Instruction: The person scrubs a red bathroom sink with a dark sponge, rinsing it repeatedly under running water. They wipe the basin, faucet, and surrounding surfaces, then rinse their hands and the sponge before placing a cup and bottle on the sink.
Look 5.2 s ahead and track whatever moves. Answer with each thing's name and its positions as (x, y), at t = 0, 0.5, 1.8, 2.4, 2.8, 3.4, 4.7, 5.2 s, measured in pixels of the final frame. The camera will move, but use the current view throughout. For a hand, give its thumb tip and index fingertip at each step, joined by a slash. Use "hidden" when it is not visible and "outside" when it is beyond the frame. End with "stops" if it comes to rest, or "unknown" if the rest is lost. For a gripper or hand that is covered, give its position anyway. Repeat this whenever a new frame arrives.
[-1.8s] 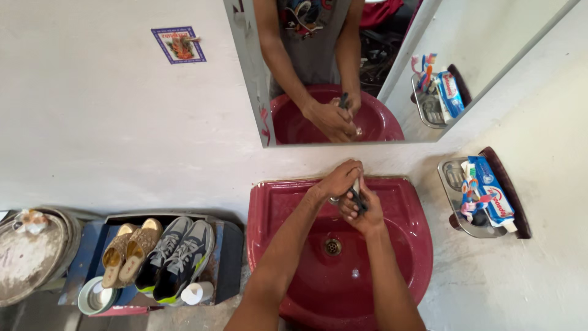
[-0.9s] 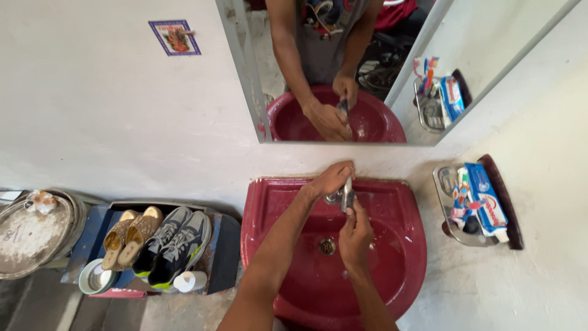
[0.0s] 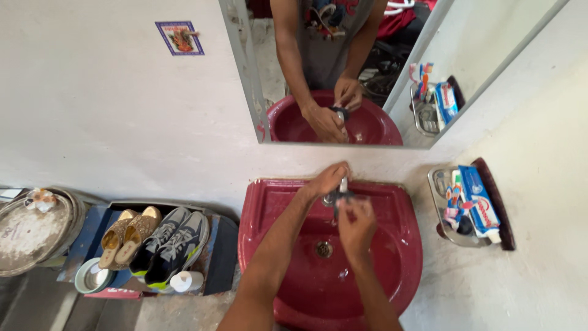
dark scrubbing sponge: (342, 200) (343, 191) (345, 206) (352, 207) (340, 206) hidden hidden hidden
left hand: (343, 170)/(349, 178) (345, 171)/(350, 179) (356, 173)/(355, 176) stops
right hand: (340, 202)/(341, 199) (337, 195)/(343, 194) (349, 205)/(351, 208) (354, 207)/(356, 199) (333, 201)/(338, 200) (329, 198)/(335, 193) (342, 209)/(343, 199) (336, 210)/(345, 196)

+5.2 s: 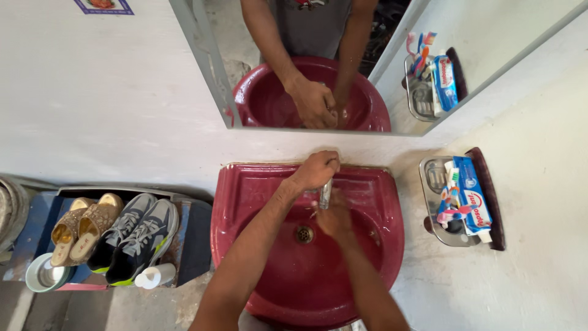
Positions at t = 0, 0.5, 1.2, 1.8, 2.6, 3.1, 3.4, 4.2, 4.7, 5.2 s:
dark scrubbing sponge: hidden hidden (291, 187) (305, 196) (308, 191) (303, 185) (296, 176) (308, 173) (297, 166) (304, 165)
left hand: (334, 162)/(334, 169) (303, 197)/(301, 184) (268, 234)/(271, 217) (257, 236)/(264, 223) (282, 222)/(285, 211) (300, 189)/(293, 179) (297, 188)/(292, 169) (306, 174)/(305, 169) (298, 167)/(292, 163) (292, 170)/(297, 165)
right hand: (315, 202)/(325, 185) (311, 208)/(319, 188) (271, 204)/(294, 182) (309, 209)/(304, 193) (308, 201)/(308, 197) (304, 208)/(305, 195) (316, 221)/(314, 212) (334, 239)/(333, 233) (334, 179)/(334, 170) (314, 163)/(312, 165)

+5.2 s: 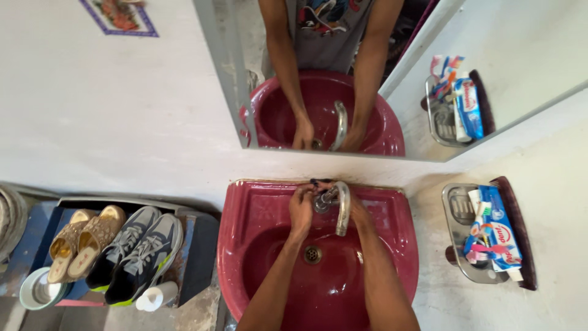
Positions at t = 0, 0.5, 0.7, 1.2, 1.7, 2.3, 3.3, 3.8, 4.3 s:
dark scrubbing sponge: (321, 184) (354, 192) (393, 185) (393, 191) (358, 198) (296, 201) (280, 183) (268, 199) (259, 188)
left hand: (309, 190)/(314, 184) (305, 199)/(309, 197) (306, 204)/(307, 197) (307, 207)/(310, 197) (304, 206)/(305, 198) (291, 209)/(286, 196) (276, 193)/(270, 188) (257, 206)/(254, 195) (254, 220)/(251, 212)
right hand: (331, 182)/(328, 184) (356, 197)/(358, 191) (389, 191)/(391, 182) (387, 192)/(392, 188) (354, 210)/(351, 205) (296, 222)/(298, 198) (270, 214)/(288, 181) (266, 218)/(273, 198) (260, 192)/(261, 191)

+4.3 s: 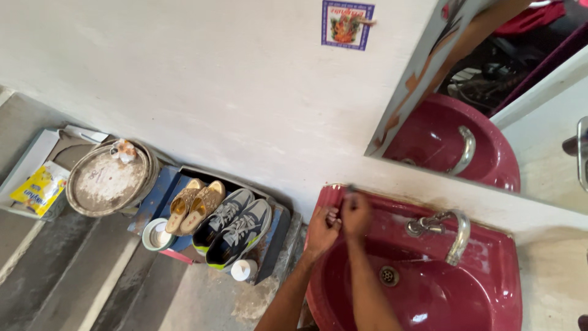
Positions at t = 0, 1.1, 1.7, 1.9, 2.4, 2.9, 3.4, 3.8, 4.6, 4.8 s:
dark scrubbing sponge: (350, 192) (338, 200) (329, 228) (344, 211) (367, 214) (371, 217) (372, 234) (372, 214) (318, 219) (325, 186)
left hand: (337, 221)/(335, 213) (320, 206)/(322, 208) (314, 220)/(315, 223) (312, 220)/(313, 223) (317, 221)/(314, 221) (316, 225)/(313, 223) (362, 231)/(358, 227) (334, 237)/(336, 235) (308, 225)/(311, 226) (304, 225)/(307, 226)
right hand: (350, 196)/(352, 195) (329, 205)/(329, 206) (330, 238)/(335, 221) (334, 224)/(347, 206) (367, 227)/(369, 209) (376, 224)/(380, 218) (375, 235)/(377, 228) (377, 228)/(370, 210) (316, 237)/(315, 219) (318, 205)/(321, 190)

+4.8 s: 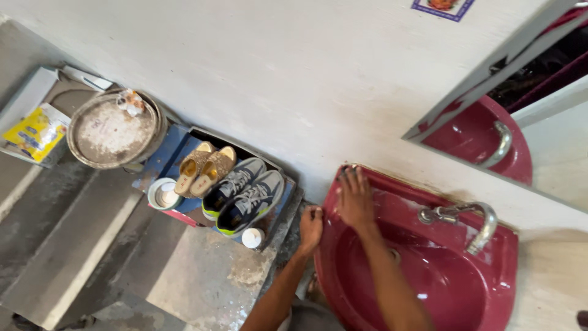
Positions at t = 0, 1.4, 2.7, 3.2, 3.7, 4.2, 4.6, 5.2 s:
dark scrubbing sponge: (347, 172) (335, 185) (341, 244) (326, 253) (360, 187) (346, 171) (325, 274) (355, 311)
left hand: (319, 209)/(321, 210) (340, 188)/(335, 193) (339, 250)/(342, 228) (331, 280)/(335, 253) (312, 231)/(311, 213) (312, 220)/(317, 217) (315, 226)/(319, 220) (319, 256)/(309, 237)
right hand: (338, 190)/(342, 175) (369, 243)/(368, 237) (371, 263)/(368, 256) (316, 259)/(331, 242) (347, 193)/(359, 176) (333, 180)/(334, 170) (320, 295)/(315, 270) (346, 322)/(354, 301)

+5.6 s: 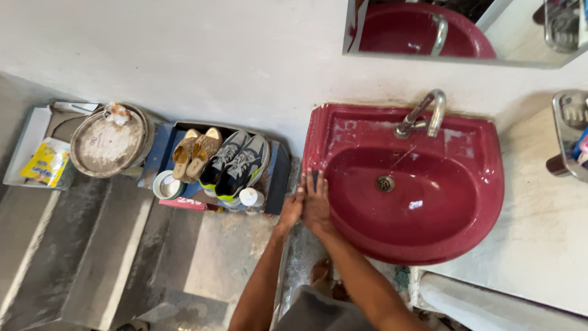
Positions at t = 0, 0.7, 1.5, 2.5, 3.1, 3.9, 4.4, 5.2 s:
dark scrubbing sponge: (315, 179) (338, 214) hidden hidden hidden (492, 200) (479, 170) (479, 138)
left hand: (302, 187)/(305, 193) (326, 190)/(315, 168) (374, 224)/(366, 225) (382, 223)/(371, 224) (381, 227)/(372, 226) (389, 224)/(377, 222) stops
right hand: (304, 207)/(303, 176) (325, 247)/(332, 213) (405, 246)/(409, 225) (426, 232)/(462, 227) (463, 203)/(499, 196) (460, 208)/(487, 188) (466, 192)/(470, 162) (462, 146)/(468, 133)

